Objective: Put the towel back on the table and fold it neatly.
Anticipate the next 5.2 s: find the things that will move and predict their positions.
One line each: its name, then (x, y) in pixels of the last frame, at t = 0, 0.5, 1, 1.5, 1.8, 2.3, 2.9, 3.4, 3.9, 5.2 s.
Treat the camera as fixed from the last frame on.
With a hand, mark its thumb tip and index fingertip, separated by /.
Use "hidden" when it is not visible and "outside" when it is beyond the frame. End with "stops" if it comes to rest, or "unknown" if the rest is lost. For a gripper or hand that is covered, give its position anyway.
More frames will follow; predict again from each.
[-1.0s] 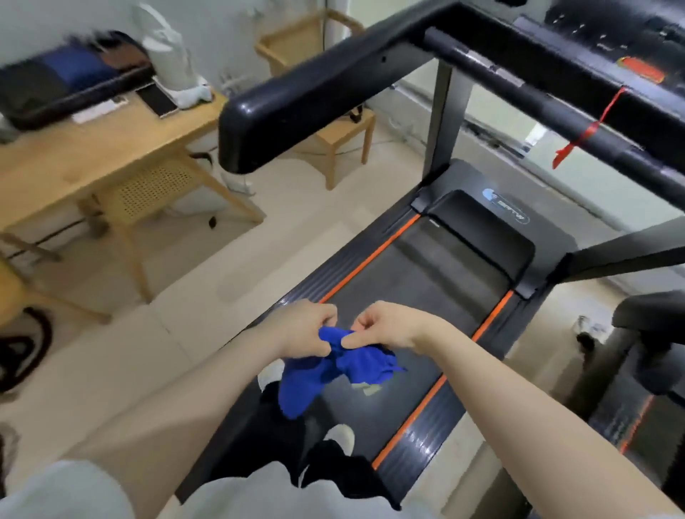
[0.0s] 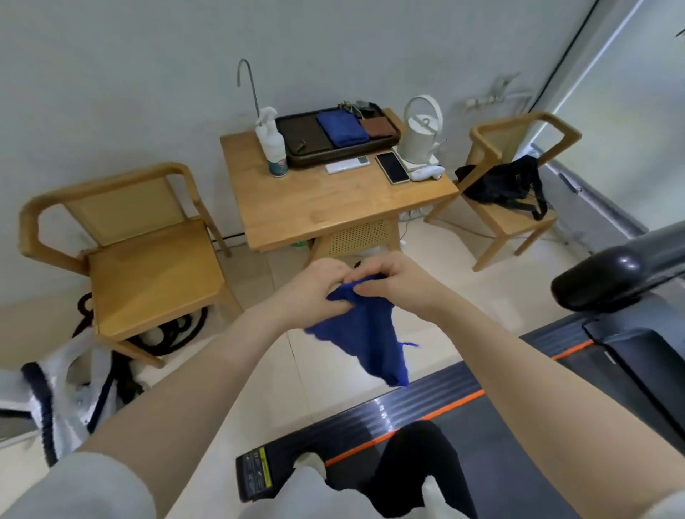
blue towel with hanging loop: (364, 330) (317, 209) (325, 163) (317, 151) (327, 132) (338, 200) (336, 200) (335, 202) (331, 198) (317, 200)
left hand: (352, 303)/(358, 292) (290, 207)/(287, 214) (291, 141)/(294, 152) (285, 112)/(292, 121) (292, 122)/(301, 126) (311, 207)/(314, 215) (300, 187)/(302, 189) (297, 193)/(298, 189) (325, 206)/(318, 195) (293, 197)/(284, 189)
right hand: (358, 287)/(341, 282) (346, 152)/(334, 149) (357, 152)/(357, 158) (366, 116)/(365, 120) (375, 125)/(371, 126) (386, 207)/(382, 211) (370, 176)/(365, 180) (366, 181)/(364, 183) (337, 193)/(342, 184) (307, 195)/(312, 186)

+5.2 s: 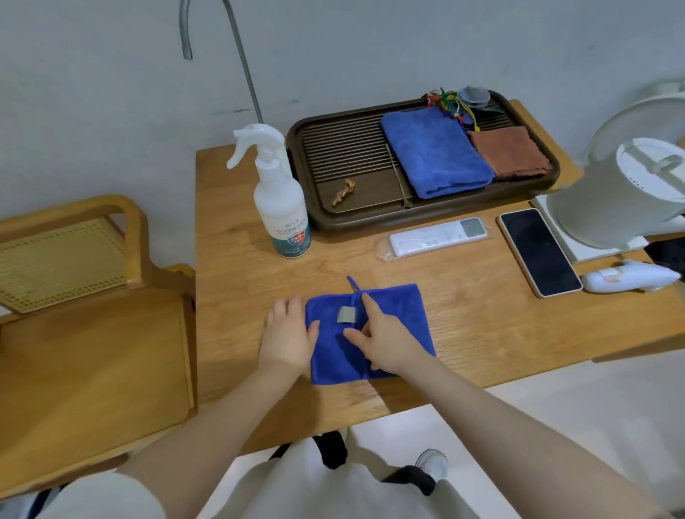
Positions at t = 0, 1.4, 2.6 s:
blue towel with hanging loop: (366, 332) (379, 332) (463, 139)
left hand: (314, 318)/(297, 292) (372, 303)/(364, 285) (448, 113)/(456, 102)
right hand: (346, 328)/(359, 294) (380, 349)/(387, 331) (474, 111)/(469, 96)

